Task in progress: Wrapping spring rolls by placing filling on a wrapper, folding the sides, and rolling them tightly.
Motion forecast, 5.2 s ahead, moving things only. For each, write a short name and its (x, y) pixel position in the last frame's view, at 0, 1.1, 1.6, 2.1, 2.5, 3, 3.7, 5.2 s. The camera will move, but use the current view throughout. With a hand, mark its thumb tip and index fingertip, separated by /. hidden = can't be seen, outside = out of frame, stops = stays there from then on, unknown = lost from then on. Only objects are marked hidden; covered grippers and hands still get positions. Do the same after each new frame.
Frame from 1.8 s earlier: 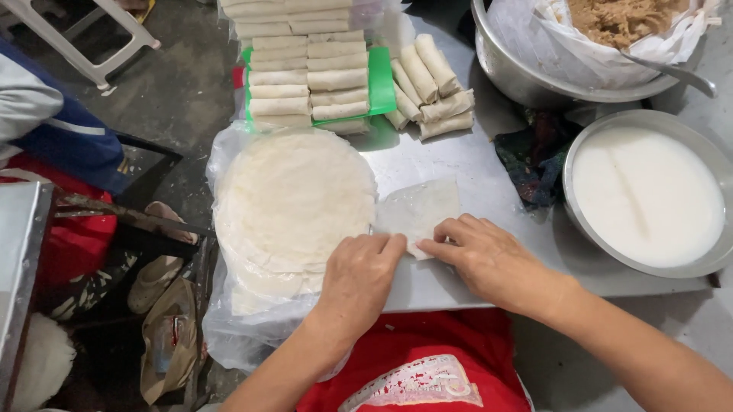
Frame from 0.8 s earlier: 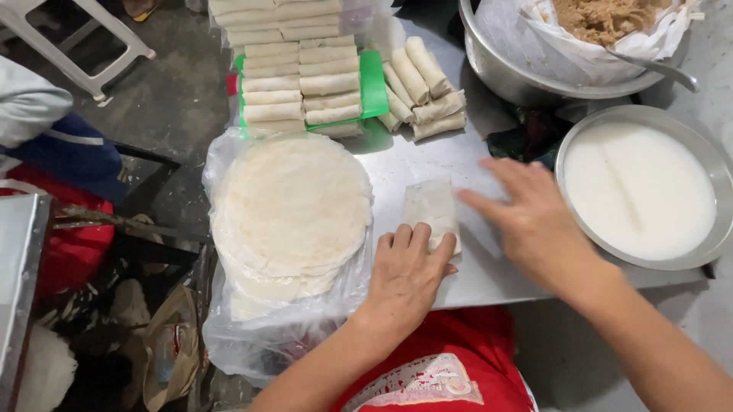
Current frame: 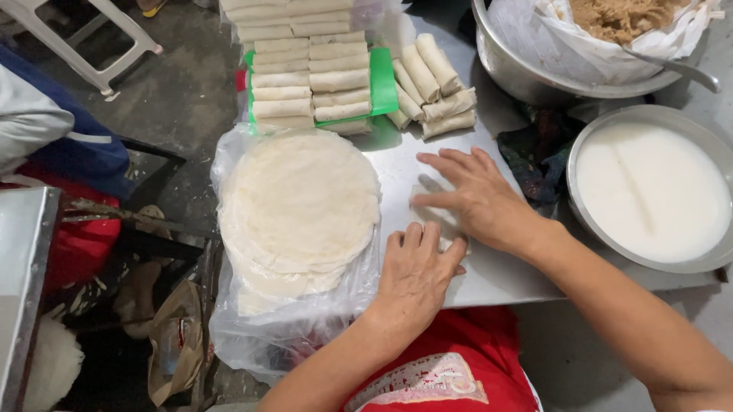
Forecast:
spring roll: (438, 220) (438, 214) (439, 212) (440, 209) (436, 194) (434, 187) (446, 192) (436, 233)
left hand: (459, 266)/(452, 251) (429, 242)/(427, 243) (417, 220)/(417, 227) (411, 222)/(417, 219) (406, 207)/(412, 202) (413, 199)/(413, 186) (434, 199)/(438, 178) (422, 242)/(437, 237)
right hand: (463, 195)/(413, 205) (450, 233)/(453, 239) (453, 219)/(451, 226) (456, 209)/(450, 212) (461, 188)/(448, 196) (451, 195)/(441, 179) (459, 198)/(455, 185) (617, 23)/(604, 20)

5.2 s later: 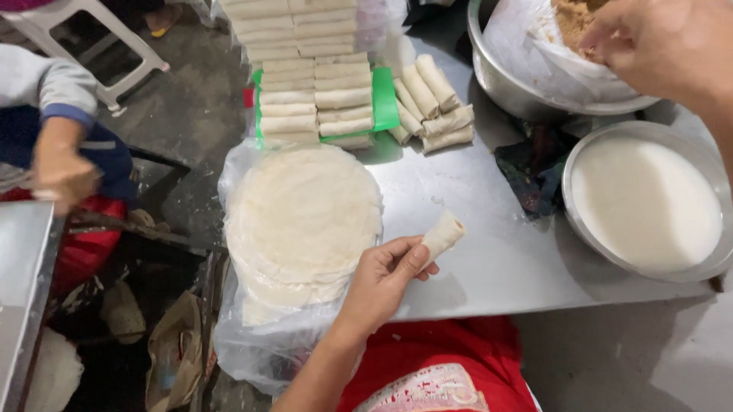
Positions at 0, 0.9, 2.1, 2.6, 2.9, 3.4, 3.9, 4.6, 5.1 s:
spring roll: (438, 240) (425, 252) (330, 109) (341, 109) (414, 57) (436, 122) (401, 145) (394, 142) (395, 145)
left hand: (424, 249)/(438, 244) (433, 235)/(431, 224) (313, 118)/(317, 108) (326, 115)/(324, 112) (306, 143)/(305, 125) (280, 226)/(276, 207) (288, 246)/(289, 231) (271, 263)/(271, 248) (270, 268)/(262, 251)
right hand: (604, 43)/(592, 41) (432, 224)/(428, 218) (354, 106)/(351, 100) (362, 111)/(358, 101) (434, 69)/(435, 63) (454, 128)/(456, 118) (415, 150)/(416, 143) (428, 158)/(392, 144) (333, 254)/(335, 250)

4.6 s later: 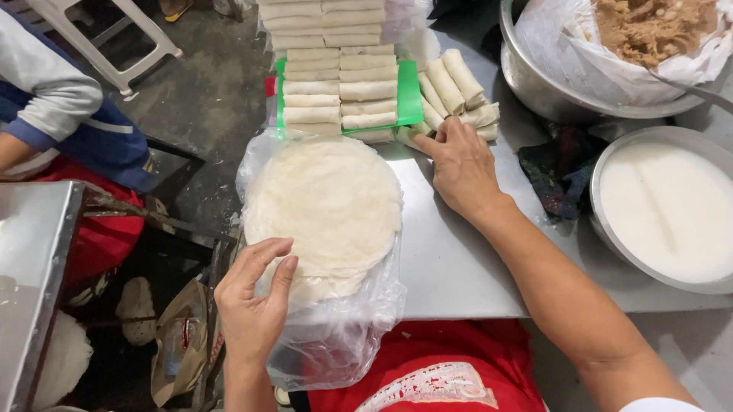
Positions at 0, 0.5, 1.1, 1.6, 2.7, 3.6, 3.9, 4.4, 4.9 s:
thin round spring roll wrapper: (324, 205) (326, 205) (340, 216) (370, 217) (380, 214) (376, 214) (377, 214) (378, 215) (378, 221)
left hand: (292, 259)/(292, 243) (289, 263)/(281, 245) (304, 254)/(298, 224) (363, 237)/(359, 231) (368, 236)/(373, 230) (369, 233)/(369, 227) (370, 230)/(375, 226) (376, 240)/(361, 224) (375, 247)/(352, 222)
right hand: (450, 157)/(414, 141) (352, 252)/(354, 248) (368, 258)/(369, 255) (372, 239)/(373, 230) (374, 240)/(378, 224) (381, 222)/(377, 230) (377, 237)/(378, 230) (382, 224)/(383, 231) (385, 215)/(378, 219)

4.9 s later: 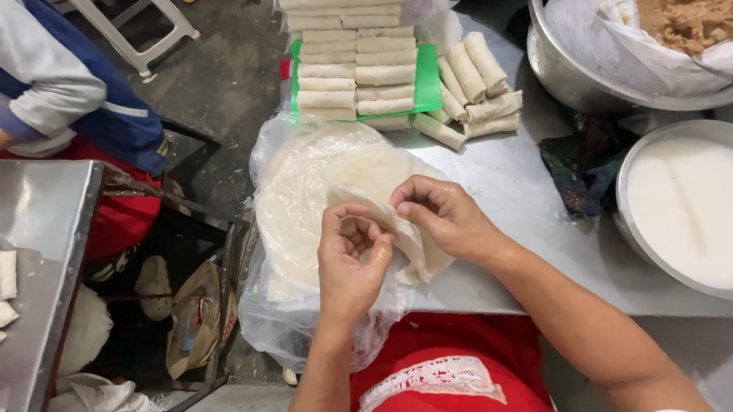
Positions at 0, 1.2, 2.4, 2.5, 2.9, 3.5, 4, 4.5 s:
thin round spring roll wrapper: (389, 211) (398, 209) (429, 230) (429, 232) (449, 249) (454, 222) (458, 232) (468, 210)
thin round spring roll wrapper: hidden hidden hidden hidden hidden hidden (428, 224) (440, 216)
left hand: (386, 236)/(364, 210) (386, 240)/(366, 210) (394, 206)/(396, 198) (392, 200)/(405, 199) (434, 222)/(449, 221) (443, 211)/(440, 183) (420, 198)/(426, 190) (450, 215)/(397, 147)
right hand: (397, 205)/(390, 208) (409, 231)/(403, 209) (467, 187)/(449, 182) (470, 188)/(451, 184) (438, 237)/(448, 178) (455, 211)/(442, 206) (482, 213)/(469, 198) (473, 189)/(458, 187)

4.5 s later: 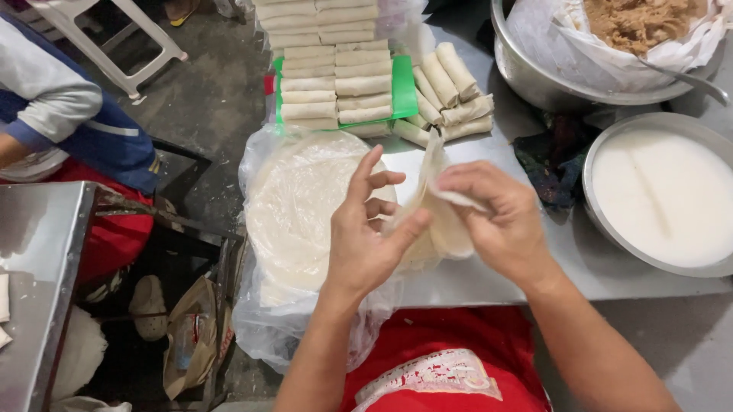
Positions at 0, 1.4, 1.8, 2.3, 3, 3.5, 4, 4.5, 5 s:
thin round spring roll wrapper: (444, 208) (423, 218) (423, 220) (433, 219) (481, 177) (456, 222) (460, 223) (471, 227) (472, 220)
thin round spring roll wrapper: (419, 215) (396, 207) (385, 207) (393, 221) (316, 184) (319, 198) stops
left hand: (427, 213)/(375, 153) (388, 215)/(400, 181) (397, 213)/(372, 177) (391, 198)/(401, 197) (272, 185)/(266, 161) (301, 206)/(298, 187) (397, 277)/(401, 263) (414, 250)/(404, 215) (422, 257)/(409, 218)
right hand: (447, 188)/(433, 186) (402, 219)/(413, 175) (416, 190)/(402, 194) (414, 206)/(420, 170) (534, 149)/(534, 145) (494, 194)/(480, 169) (503, 254)/(482, 240) (476, 255)/(469, 248) (440, 252)/(439, 236)

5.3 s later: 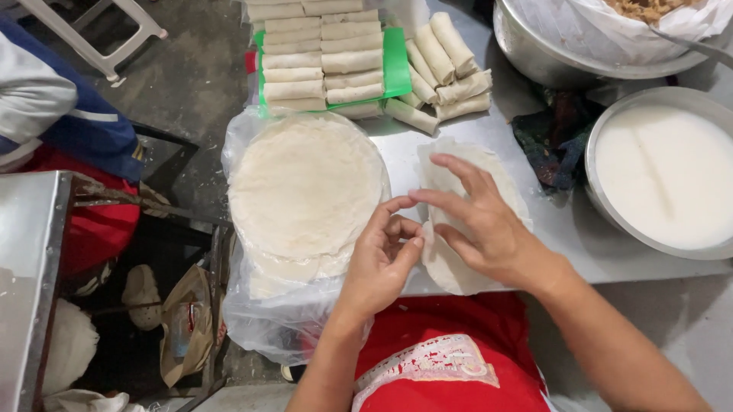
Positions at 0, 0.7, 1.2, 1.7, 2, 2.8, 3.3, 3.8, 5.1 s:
thin round spring roll wrapper: (472, 213) (463, 201) (465, 198) (461, 200) (459, 200) (456, 201) stops
left hand: (419, 242)/(415, 200) (406, 247)/(399, 210) (413, 241)/(389, 186) (412, 239)/(393, 188) (410, 237)/(395, 192) (420, 244)/(397, 192) (428, 245)/(397, 189) (431, 249)/(402, 189) (441, 244)/(394, 189)
right hand: (439, 224)/(413, 194) (479, 147)/(477, 130) (433, 238)/(432, 228) (431, 242)/(428, 223) (447, 239)/(438, 212) (444, 243)/(434, 213) (443, 240)/(432, 208) (443, 237)/(432, 210) (452, 234)/(439, 229)

